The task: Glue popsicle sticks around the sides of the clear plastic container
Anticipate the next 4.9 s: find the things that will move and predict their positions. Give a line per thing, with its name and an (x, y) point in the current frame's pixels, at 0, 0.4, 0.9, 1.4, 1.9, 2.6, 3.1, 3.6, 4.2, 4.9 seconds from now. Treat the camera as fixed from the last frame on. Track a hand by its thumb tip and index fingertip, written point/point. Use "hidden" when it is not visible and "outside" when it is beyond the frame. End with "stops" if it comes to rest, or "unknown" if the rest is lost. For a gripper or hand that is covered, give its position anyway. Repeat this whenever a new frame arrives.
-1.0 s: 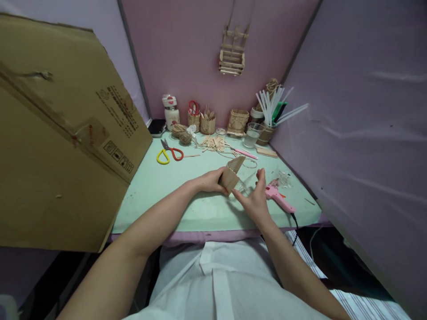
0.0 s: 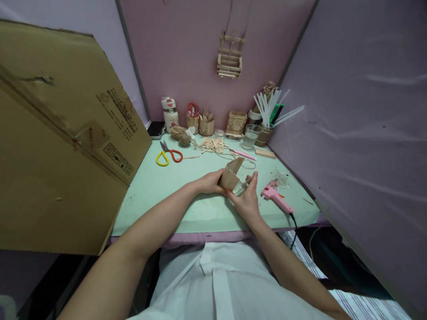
left hand: (227, 194)/(230, 176) (228, 195)/(230, 176) (228, 196)/(230, 177) (218, 187)/(222, 166) (213, 174)/(219, 167) (217, 164)/(215, 171) (216, 152)/(229, 156) (218, 152)/(233, 158) (217, 151)/(234, 160) (222, 185)/(229, 159)
right hand: (225, 189)/(255, 171) (230, 185)/(256, 171) (232, 183)/(256, 170) (229, 190)/(254, 173) (229, 193)/(251, 174) (229, 169)/(225, 174) (223, 171)/(219, 175) (223, 171)/(220, 176) (223, 171)/(220, 176) (258, 170)/(254, 172)

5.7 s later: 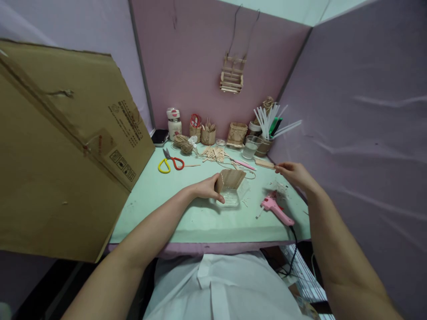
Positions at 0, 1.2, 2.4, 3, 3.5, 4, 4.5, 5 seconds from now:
wooden popsicle stick: hidden hidden hidden (264, 166) (271, 157) (255, 163) (214, 202) (210, 206)
left hand: (224, 202)/(228, 178) (221, 191)/(226, 178) (218, 195)/(223, 181) (219, 196)/(224, 182) (216, 179)/(218, 173) (214, 172)/(210, 173) (207, 196)/(204, 194) (205, 200)/(203, 199)
right hand: (275, 167)/(274, 171) (243, 171)/(241, 168) (263, 170)/(265, 166) (269, 170)/(269, 171) (276, 160)/(274, 161) (266, 174)/(261, 172) (226, 214)/(217, 208) (225, 219)/(214, 211)

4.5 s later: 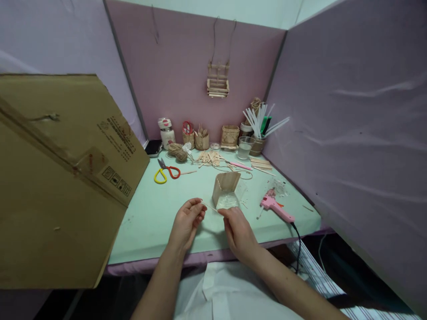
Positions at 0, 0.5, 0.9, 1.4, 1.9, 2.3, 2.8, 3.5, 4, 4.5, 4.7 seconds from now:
wooden popsicle stick: (212, 209) (209, 213) (207, 215) (209, 219) stops
pink hot glue gun: (275, 205) (275, 205) (275, 205) (273, 204) (279, 194) (246, 224) (242, 226) (240, 226) (243, 225) (244, 225) (247, 224)
left hand: (204, 204)/(202, 202) (202, 208)/(201, 206) (194, 212)/(192, 210) (198, 219)/(196, 216) (202, 220)/(200, 216) (204, 221)/(204, 217) stops
right hand: (226, 220)/(216, 214) (224, 225)/(212, 218) (263, 204)/(265, 193) (271, 208)/(276, 206) (280, 201)/(270, 202) (254, 227)/(241, 235) (248, 227)/(235, 236) (246, 228)/(235, 239) (249, 229)/(239, 240) (249, 228)/(241, 239) (250, 227)/(244, 239)

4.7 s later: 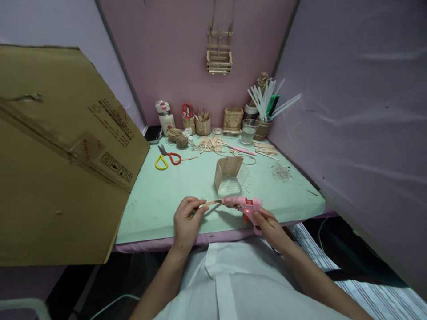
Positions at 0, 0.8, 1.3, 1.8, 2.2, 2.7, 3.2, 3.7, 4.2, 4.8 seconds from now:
wooden popsicle stick: (211, 204) (212, 204) (212, 203) (213, 203) (213, 205) (214, 209) (219, 204) (223, 202) (224, 189) (220, 186)
pink hot glue gun: (248, 207) (250, 206) (251, 205) (260, 200) (282, 190) stops
left hand: (206, 204)/(206, 201) (206, 204)/(206, 202) (205, 204)/(206, 202) (205, 204)/(206, 202) (204, 205)/(204, 203) (210, 211)/(213, 206) (215, 207)/(221, 204) (221, 204)/(225, 197) (213, 196)/(220, 163) (218, 198)/(223, 168)
right hand: (251, 211)/(245, 221) (253, 210)/(251, 222) (254, 208)/(256, 221) (263, 207)/(262, 218) (279, 193)/(286, 190) (220, 216)/(219, 217) (219, 205)/(221, 210) (225, 199)/(226, 204) (231, 177)/(234, 181) (224, 174)/(227, 177)

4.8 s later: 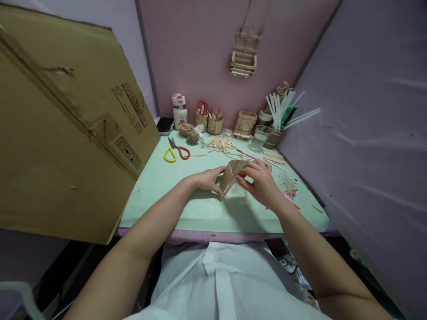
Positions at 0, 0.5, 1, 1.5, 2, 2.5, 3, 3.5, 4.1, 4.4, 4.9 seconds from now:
left hand: (223, 198)/(231, 169) (225, 196)/(230, 171) (225, 196)/(230, 172) (225, 195)/(229, 172) (225, 194)/(230, 173) (226, 194)/(229, 173) (226, 196)/(229, 172) (228, 196)/(229, 175) (228, 196)/(229, 175) (230, 196)/(230, 174) (233, 196)/(229, 174)
right hand: (235, 175)/(238, 179) (234, 175)/(236, 179) (235, 176)/(237, 180) (235, 175)/(238, 180) (236, 176)/(239, 181) (235, 176)/(238, 180) (237, 177)/(239, 180) (237, 177)/(239, 180) (235, 185)/(237, 178) (236, 184)/(238, 180) (239, 183)/(240, 182)

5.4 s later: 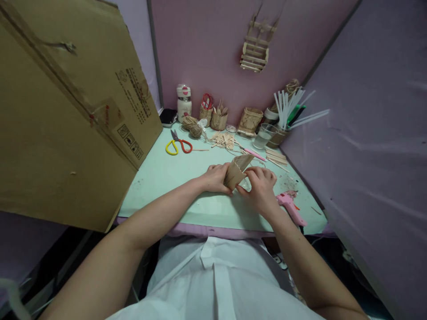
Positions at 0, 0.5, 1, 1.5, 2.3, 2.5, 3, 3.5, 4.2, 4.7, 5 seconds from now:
right hand: (241, 182)/(242, 176) (241, 185)/(242, 173) (240, 185)/(244, 171) (239, 184)/(243, 173) (243, 188)/(254, 169) (243, 188)/(253, 169) (239, 188)/(249, 168) (245, 188)/(256, 174) (240, 194)/(235, 193) stops

